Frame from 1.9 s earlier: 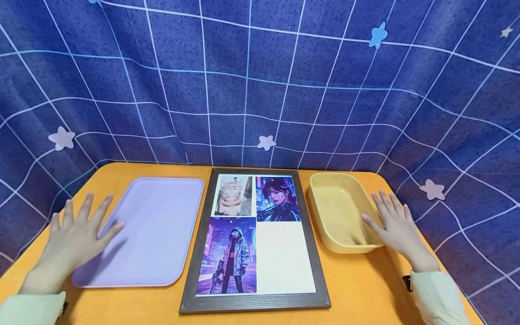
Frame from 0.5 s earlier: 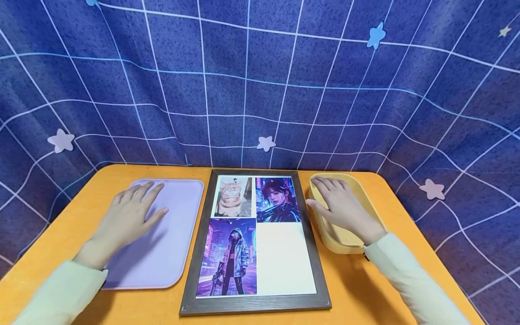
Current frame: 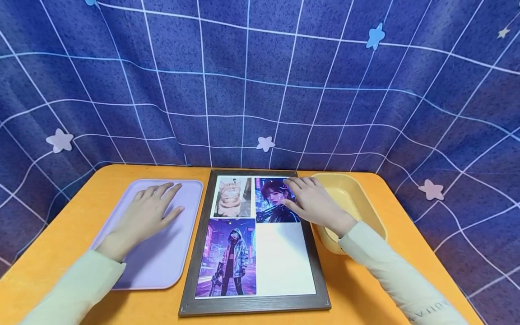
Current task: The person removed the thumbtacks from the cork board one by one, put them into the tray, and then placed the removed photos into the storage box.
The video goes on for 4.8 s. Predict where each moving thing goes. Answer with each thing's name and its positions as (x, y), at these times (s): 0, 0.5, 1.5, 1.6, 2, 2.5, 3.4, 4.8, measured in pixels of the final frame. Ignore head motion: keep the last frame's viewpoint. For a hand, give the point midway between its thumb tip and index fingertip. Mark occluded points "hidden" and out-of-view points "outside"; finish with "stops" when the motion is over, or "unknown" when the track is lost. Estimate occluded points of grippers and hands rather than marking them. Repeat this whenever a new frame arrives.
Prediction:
left hand: (176, 197) (193, 194) (214, 178) (215, 178) (220, 177) (223, 177) (228, 177) (231, 182)
right hand: (278, 191) (256, 194) (239, 189) (238, 190) (237, 195) (238, 199) stops

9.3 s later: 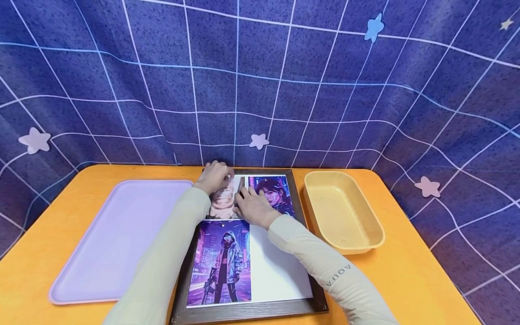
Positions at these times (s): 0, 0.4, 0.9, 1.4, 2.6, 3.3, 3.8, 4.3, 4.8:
small silver thumbtack: hidden (228, 177) (224, 176) (213, 177) (171, 189) (170, 193) hidden hidden hidden
left hand: (224, 179) (225, 176) (221, 175) (209, 177) (167, 191) (166, 193) (170, 190) (185, 185) (200, 184)

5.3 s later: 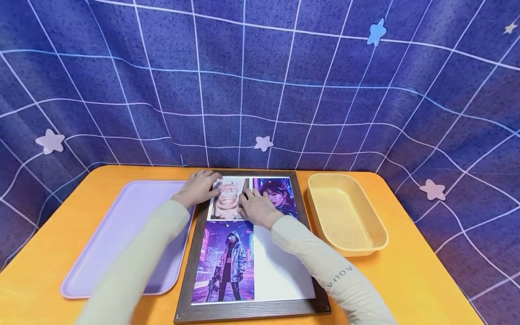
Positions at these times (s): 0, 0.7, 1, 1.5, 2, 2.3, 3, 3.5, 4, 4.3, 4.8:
right hand: (234, 204) (234, 204) (234, 204) (235, 204) (234, 203) (234, 203) (235, 204) (235, 203) (235, 202) (234, 201) (240, 192)

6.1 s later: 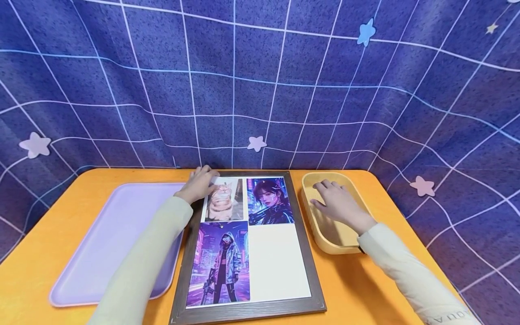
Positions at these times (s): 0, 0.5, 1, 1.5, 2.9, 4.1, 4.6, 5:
cat photo: (224, 200) (224, 200) (224, 199) (224, 198) (224, 192) (229, 177) (247, 178) (267, 182)
left hand: (213, 181) (212, 180) (213, 181) (213, 179) (214, 167) (217, 152) (232, 151) (252, 155)
right hand: (307, 194) (335, 195) (354, 201) (357, 203) stops

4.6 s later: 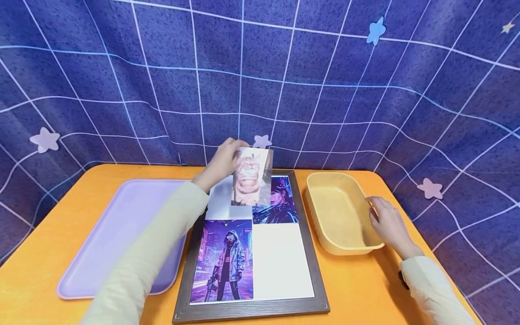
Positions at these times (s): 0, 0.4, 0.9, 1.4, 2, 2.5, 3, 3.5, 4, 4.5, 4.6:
cat photo: (252, 177) (272, 181) (301, 186) (323, 189) (337, 195) (336, 204) (338, 214) (340, 220) stops
left hand: (238, 150) (258, 154) (285, 157) (306, 160) (317, 169) (319, 179) (320, 189) (320, 193) (321, 191) (309, 185) (305, 184)

